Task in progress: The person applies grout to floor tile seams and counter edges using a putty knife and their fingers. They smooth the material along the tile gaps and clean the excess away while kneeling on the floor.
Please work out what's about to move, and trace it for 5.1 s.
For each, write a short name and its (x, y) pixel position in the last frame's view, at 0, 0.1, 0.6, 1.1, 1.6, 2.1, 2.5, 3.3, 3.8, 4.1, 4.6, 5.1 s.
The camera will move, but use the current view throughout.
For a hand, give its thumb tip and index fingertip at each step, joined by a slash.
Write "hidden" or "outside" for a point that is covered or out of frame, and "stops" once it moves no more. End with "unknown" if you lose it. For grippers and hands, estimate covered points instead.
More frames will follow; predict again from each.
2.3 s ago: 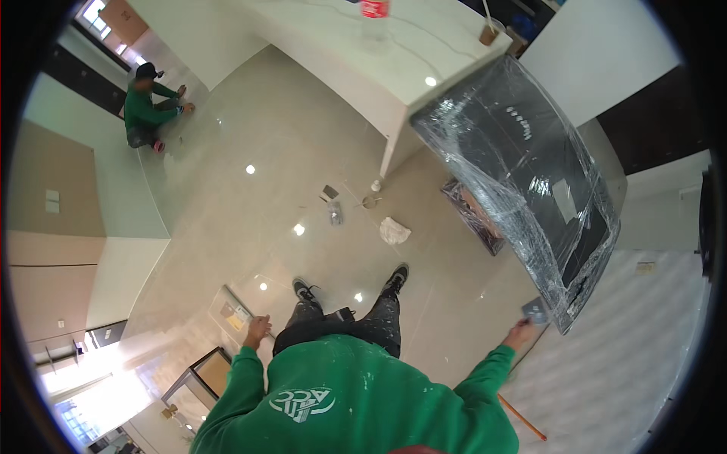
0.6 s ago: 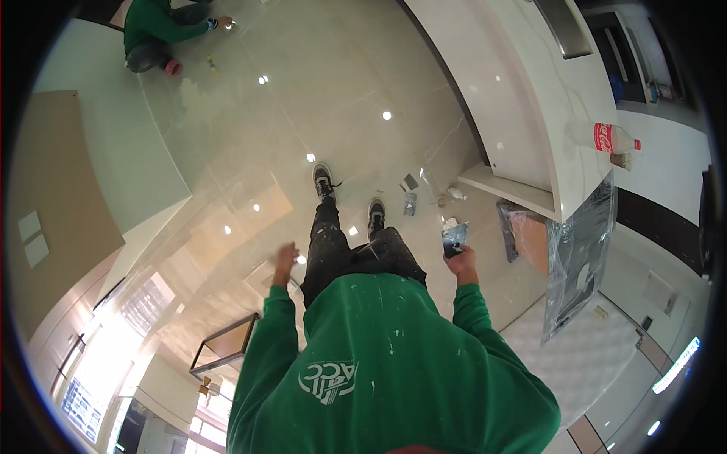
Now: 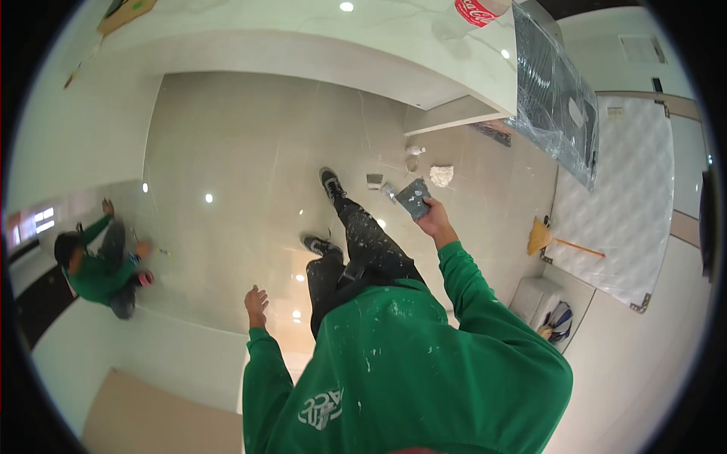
paint-spattered metal scraper: (413, 199) (395, 191) (363, 176) (368, 168) (358, 170) (356, 173) stops
left hand: (254, 285)/(257, 288) (245, 272)/(247, 274) (258, 192)/(252, 193) (240, 204)/(232, 194) (192, 234)/(182, 229) (217, 263)/(208, 263) (223, 262)/(215, 261) (225, 269)/(217, 261) (225, 265)/(219, 263) stops
right hand: (425, 198)/(420, 194) (405, 192)/(401, 189) (372, 172)/(372, 169) (366, 166)/(375, 169) (356, 170)/(365, 172) (354, 172)/(363, 174) (357, 176)/(366, 178) stops

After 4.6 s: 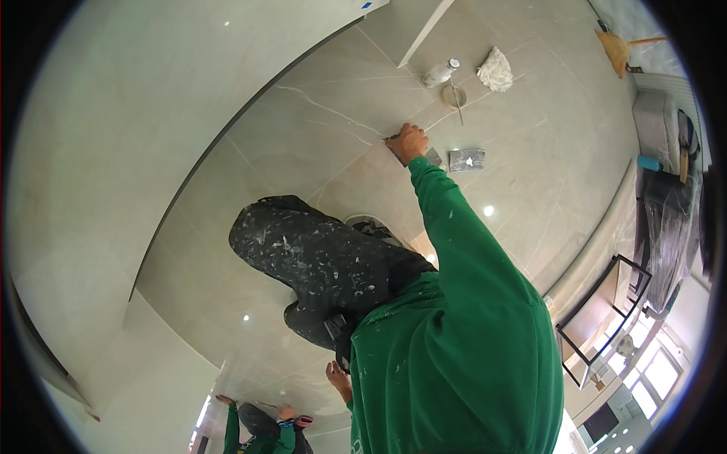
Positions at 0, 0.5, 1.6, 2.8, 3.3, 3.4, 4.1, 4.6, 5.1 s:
paint-spattered metal scraper: (391, 141) (390, 140) (393, 142) (425, 136) (411, 130) (413, 129) (410, 121) (398, 98) (344, 132)
left hand: (333, 361)/(331, 359) (331, 360)/(331, 359) (334, 361)/(331, 360) (322, 356)/(318, 356) (324, 357)/(320, 357) (326, 357)/(323, 355) (323, 355)/(316, 355) (324, 358)/(318, 359) (335, 360)/(328, 357)
right hand: (387, 140)/(405, 131) (386, 141)/(404, 133) (390, 141)/(406, 132) (427, 131)/(438, 123) (413, 136)/(419, 122) (416, 134)/(423, 121) (411, 116)/(424, 115) (400, 90)/(412, 90) (343, 127)/(339, 123)

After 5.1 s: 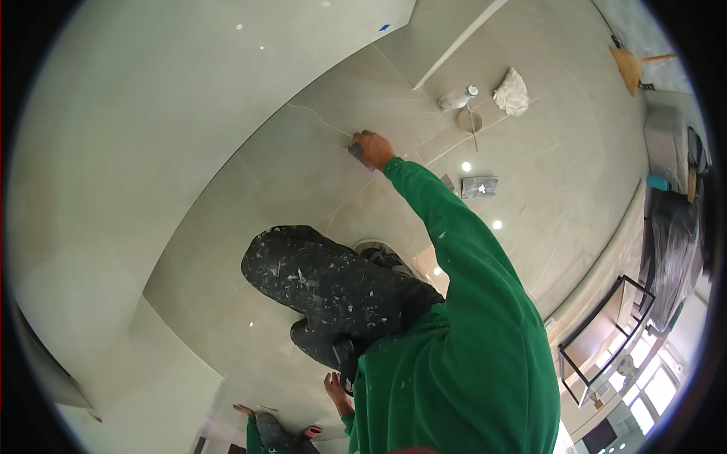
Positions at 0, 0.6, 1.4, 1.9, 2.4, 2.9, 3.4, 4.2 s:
paint-spattered metal scraper: (359, 152) (364, 134) (313, 149) (364, 169) (362, 176) (325, 139) (268, 126) (230, 255)
left hand: (338, 374)/(330, 370) (347, 376)/(341, 373) (340, 378)/(336, 377) (336, 357)/(339, 352) (332, 328)/(330, 335) (328, 318)/(332, 315) (397, 296)/(399, 296) (353, 291)/(337, 299)
right hand: (359, 147)/(354, 142) (368, 135)/(365, 128) (314, 145)/(314, 140) (364, 161)/(364, 157) (340, 172)/(343, 165) (316, 132)/(320, 130) (265, 122)/(259, 121) (223, 258)/(223, 249)

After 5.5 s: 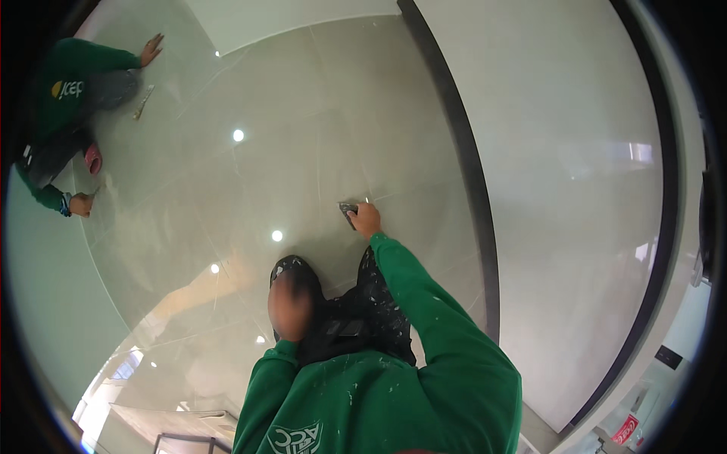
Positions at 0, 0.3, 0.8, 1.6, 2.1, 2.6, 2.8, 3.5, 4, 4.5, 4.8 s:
paint-spattered metal scraper: (349, 212) (356, 227) (366, 234) (252, 317) (258, 345) (202, 359) (180, 363) (144, 356) (138, 353) (127, 332) (129, 348)
left hand: (301, 293)/(287, 276) (300, 288)/(284, 274) (282, 304)/(276, 300) (254, 327)/(254, 321) (261, 349)/(260, 346) (219, 363)/(219, 356) (220, 377)/(223, 381) (214, 387)/(216, 401) stops
right hand: (349, 212)/(359, 211) (354, 223)/(356, 223) (370, 229)/(366, 225) (272, 289)/(268, 284) (345, 241)/(340, 237) (202, 359)/(205, 356) (181, 364)/(182, 360) (144, 359)/(140, 354) (137, 352)/(133, 347) (126, 333)/(124, 325) (127, 348)/(122, 342)

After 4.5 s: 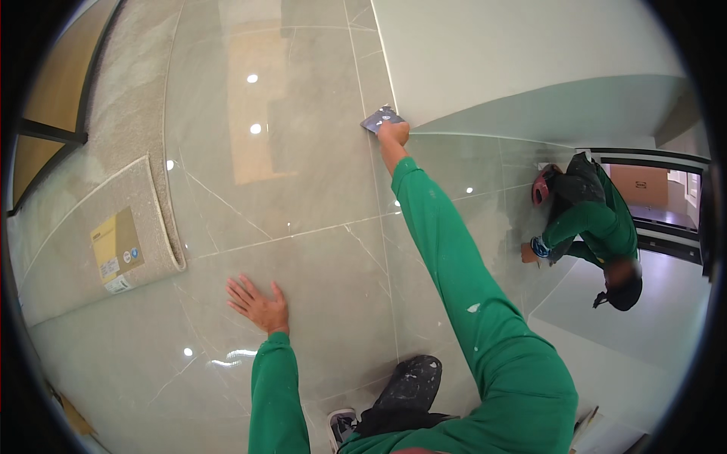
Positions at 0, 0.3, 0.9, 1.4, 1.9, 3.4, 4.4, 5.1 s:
paint-spattered metal scraper: (382, 120) (372, 113) (331, 101) (323, 150) (425, 162) (403, 211) (397, 208) (350, 166)
right hand: (384, 121)/(394, 125) (377, 114)/(388, 113) (350, 93)/(362, 88) (337, 140)/(347, 132) (418, 157)/(427, 154) (409, 197)/(416, 192) (398, 193)/(406, 190) (358, 156)/(367, 150)

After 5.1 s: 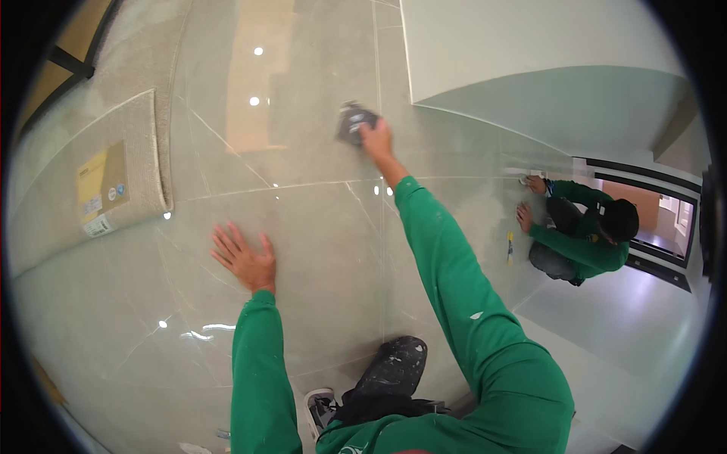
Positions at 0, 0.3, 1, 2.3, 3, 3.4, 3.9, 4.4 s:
paint-spattered metal scraper: (356, 124) (397, 101) (297, 156) outside (310, 423) (309, 422) (331, 450) (331, 450)
left hand: (259, 236)/(228, 224) (266, 234)/(234, 219) (260, 239)/(228, 226) (353, 287)/(325, 273) (451, 346)/(436, 333) (446, 347)/(437, 323) (448, 340)/(446, 316) (459, 356)/(453, 341)
right hand: (361, 124)/(369, 122) (392, 103)/(396, 109) (315, 147)/(323, 141) outside (297, 409)/(295, 405) (292, 406)/(289, 403) outside/(397, 446) (362, 435)/(360, 423)

